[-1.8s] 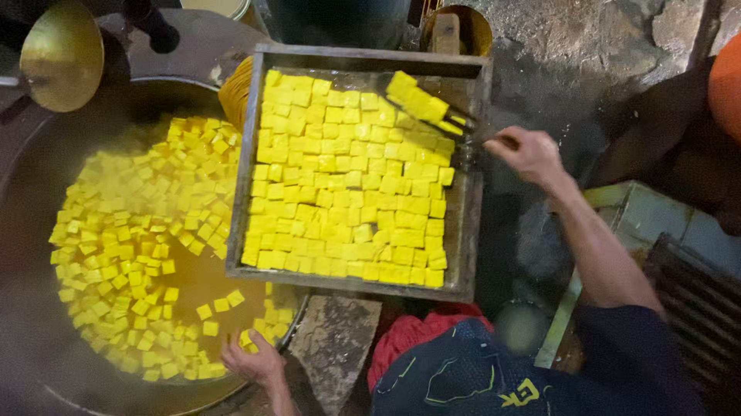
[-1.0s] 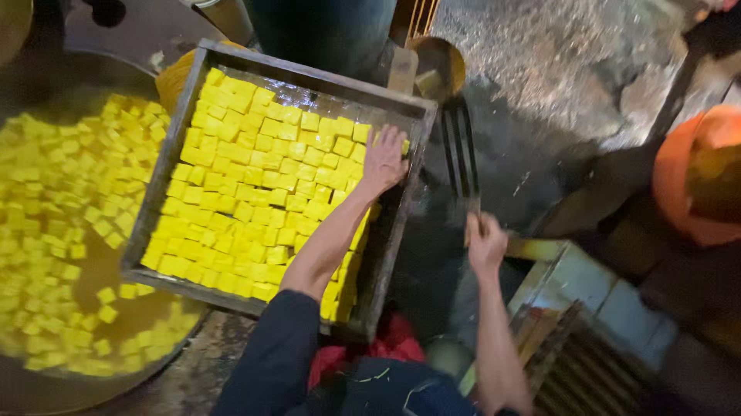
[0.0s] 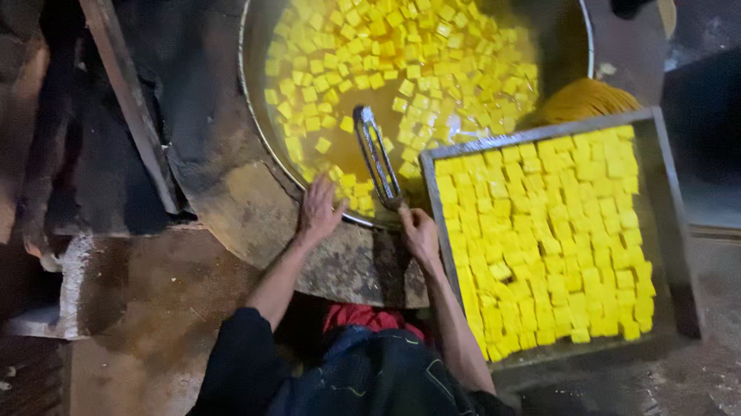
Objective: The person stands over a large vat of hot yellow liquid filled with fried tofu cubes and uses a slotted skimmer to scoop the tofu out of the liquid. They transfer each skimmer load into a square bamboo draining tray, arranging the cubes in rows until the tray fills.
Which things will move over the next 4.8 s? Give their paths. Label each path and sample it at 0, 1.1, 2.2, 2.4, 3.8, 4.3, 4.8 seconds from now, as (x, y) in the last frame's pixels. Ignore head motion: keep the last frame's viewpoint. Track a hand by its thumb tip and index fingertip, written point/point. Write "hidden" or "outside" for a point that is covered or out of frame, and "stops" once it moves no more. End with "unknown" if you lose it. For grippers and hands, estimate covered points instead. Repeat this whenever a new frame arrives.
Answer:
slotted metal skimmer with wooden handle: (383, 173) (367, 118) (389, 143) (386, 140) (403, 91) (631, 292) (644, 285)
row of yellow tofu cubes: hidden (356, 84) (383, 110) (381, 103) (417, 47) (658, 272) (663, 322)
left hand: (352, 196)/(338, 178) (357, 224)/(345, 206) (355, 224)/(345, 207) (352, 224)/(344, 206) (335, 222)/(327, 207) (468, 284)/(476, 257) (462, 277)/(468, 247)
right hand: (403, 210)/(406, 216) (371, 136)/(381, 140) (388, 163)/(395, 174) (385, 159)/(392, 166) (405, 146)/(399, 148) (617, 330)/(618, 331) (642, 313)/(651, 323)

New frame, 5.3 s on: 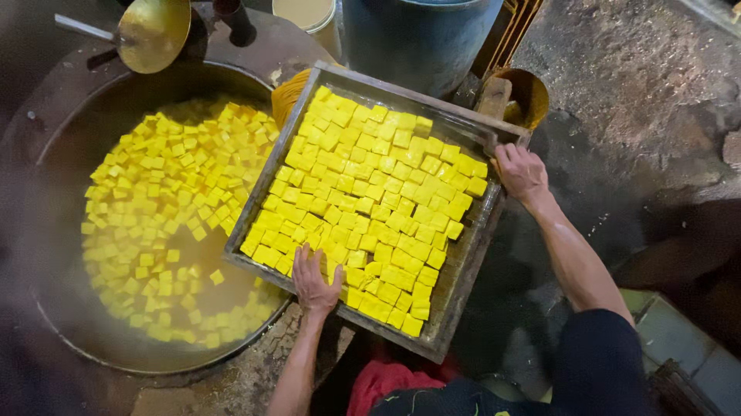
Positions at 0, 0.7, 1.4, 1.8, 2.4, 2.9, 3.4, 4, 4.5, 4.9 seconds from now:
slotted metal skimmer with wooden handle: (469, 136) (457, 147) (469, 165) (239, 269) (233, 247) (207, 229) (216, 259) (248, 258) (188, 267) (156, 266)
row of yellow tofu cubes: hidden hidden hidden hidden hidden hidden (173, 245) (218, 259) (156, 270) (110, 258)
left hand: (341, 268)/(320, 250) (337, 265)/(320, 251) (250, 323)/(234, 315) (253, 310)/(235, 305) (271, 323)/(261, 317) (280, 326)/(271, 320) (275, 324)/(265, 319) (268, 323)/(260, 318) (270, 328)/(258, 322) (261, 334)/(246, 329)
right hand: (492, 163)/(499, 152) (479, 174)/(485, 164) (488, 191)/(496, 183) (281, 280)/(291, 278) (228, 257)/(245, 254) (217, 237)/(232, 232) (237, 269)/(250, 272) (255, 268)/(275, 267) (201, 272)/(217, 263) (207, 275)/(215, 270)

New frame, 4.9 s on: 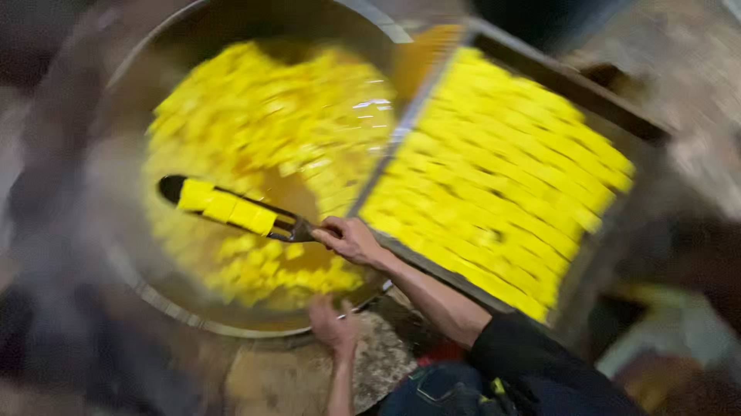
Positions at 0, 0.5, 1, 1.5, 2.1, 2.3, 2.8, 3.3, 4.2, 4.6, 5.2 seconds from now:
slotted metal skimmer with wooden handle: (264, 220) (606, 165) (647, 136) (663, 132) (692, 217) (660, 334) (689, 304) (530, 209) (518, 299) (527, 292) (539, 264)
row of yellow tofu cubes: (227, 207) (589, 147) (612, 129) (612, 129) (612, 129) (612, 129) (612, 129) (612, 129) hidden hidden hidden
left hand: (345, 300)/(328, 293) (451, 254)/(436, 235) (453, 255)/(433, 235) (454, 252)/(436, 234) (575, 196)/(573, 179) (640, 144)/(649, 127) (596, 196)/(596, 170) (402, 292)/(389, 288) (463, 259)/(461, 250) (437, 275)/(434, 264) (448, 331)/(438, 325)
right hand: (320, 235)/(321, 231) (622, 200)/(626, 200) (657, 172)/(676, 168) (676, 173)/(693, 170) (666, 258)/(655, 256) (640, 353)/(625, 363) (672, 333)/(660, 343) (555, 244)/(560, 231) (529, 329)/(543, 323) (522, 313)/(531, 303) (523, 274)/(522, 256)

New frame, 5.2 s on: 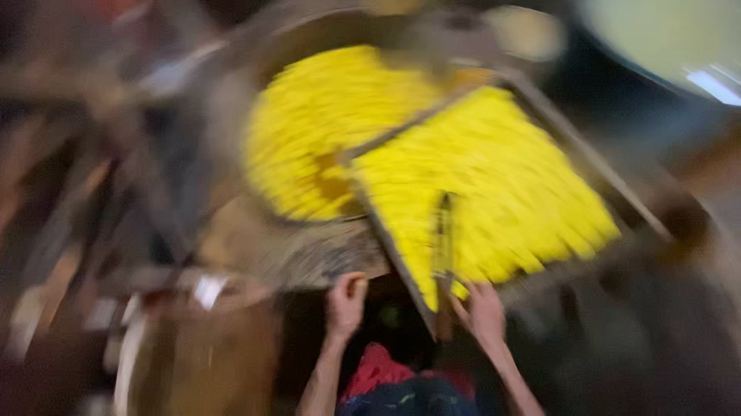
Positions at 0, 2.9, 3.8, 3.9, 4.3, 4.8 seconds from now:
slotted metal skimmer with wooden handle: (443, 266) (443, 266) (448, 244) hidden hidden hidden
square wooden tray with woven bamboo base: hidden hidden (505, 147) (498, 146) (499, 159) (505, 173)

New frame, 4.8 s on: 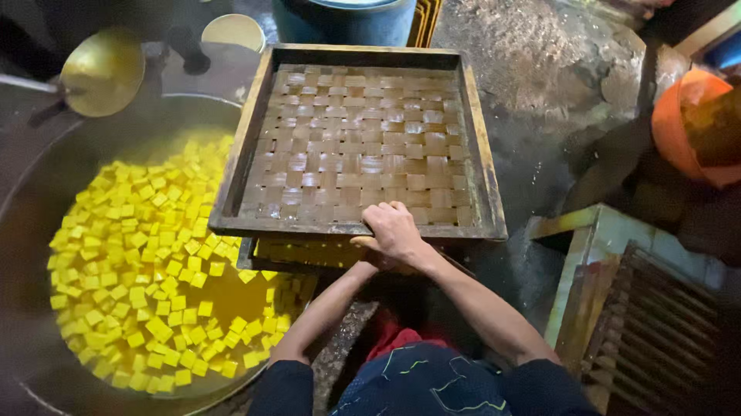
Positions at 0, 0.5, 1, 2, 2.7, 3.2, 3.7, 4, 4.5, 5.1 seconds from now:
slotted metal skimmer with wooden handle: hidden hidden (309, 342) (317, 274) (485, 207) (457, 213) (491, 231) (527, 220) (519, 195) (534, 174)
square wooden tray with woven bamboo base: (362, 144) (357, 143) (351, 152) (353, 152) (357, 157) (355, 158) (380, 173) (375, 173) (379, 165) (363, 164)
left hand: (407, 231)/(413, 211) (406, 253)/(410, 236) (301, 344)/(300, 327) (299, 298)/(297, 286) (249, 215)/(216, 206) (237, 225)/(217, 219) (258, 227)/(248, 219) (237, 223)/(246, 223) (245, 209)/(251, 209) (242, 214)/(219, 211)
right hand: (353, 244)/(369, 223) (353, 238)/(368, 218) (350, 249)/(361, 232) (405, 271)/(414, 245) (467, 251)/(475, 256) (461, 257)/(482, 256) (487, 272)/(501, 276) (489, 236)/(479, 238) (486, 227)/(475, 229) (494, 217)/(506, 224)

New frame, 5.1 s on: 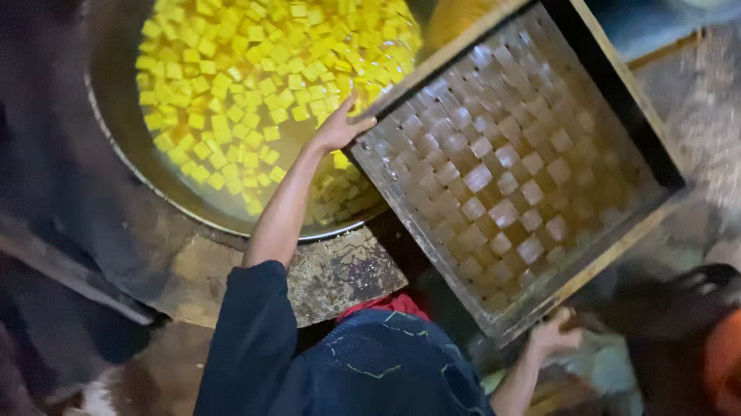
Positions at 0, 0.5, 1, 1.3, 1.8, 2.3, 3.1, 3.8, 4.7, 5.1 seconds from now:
slotted metal skimmer with wooden handle: (631, 300) (344, 146) (307, 171) (290, 159) (234, 131) (319, 167) (245, 80) (416, 183) (299, 151) (303, 153)
square wooden tray with woven bamboo base: (515, 168) (514, 145) stops
row of yellow tofu cubes: hidden hidden hidden hidden (198, 113) (312, 160) (221, 32) (396, 155) (383, 152) (383, 152)
left hand: (372, 115)/(351, 91) (252, 196)/(236, 175) (283, 201)/(259, 193) (287, 205)/(264, 199) (286, 206)/(267, 203) (287, 209)/(267, 204) (277, 217)/(256, 205) (301, 206)/(296, 202) (273, 199)/(259, 191) (287, 208)/(267, 201)
right hand: (566, 305)/(568, 318) (380, 203)/(380, 198) (325, 182)/(340, 188) (297, 166)/(310, 169) (247, 136)/(263, 146) (329, 177)/(346, 188) (279, 123)/(280, 136) (440, 235)/(445, 216) (333, 182)/(338, 187) (314, 169)/(331, 182)

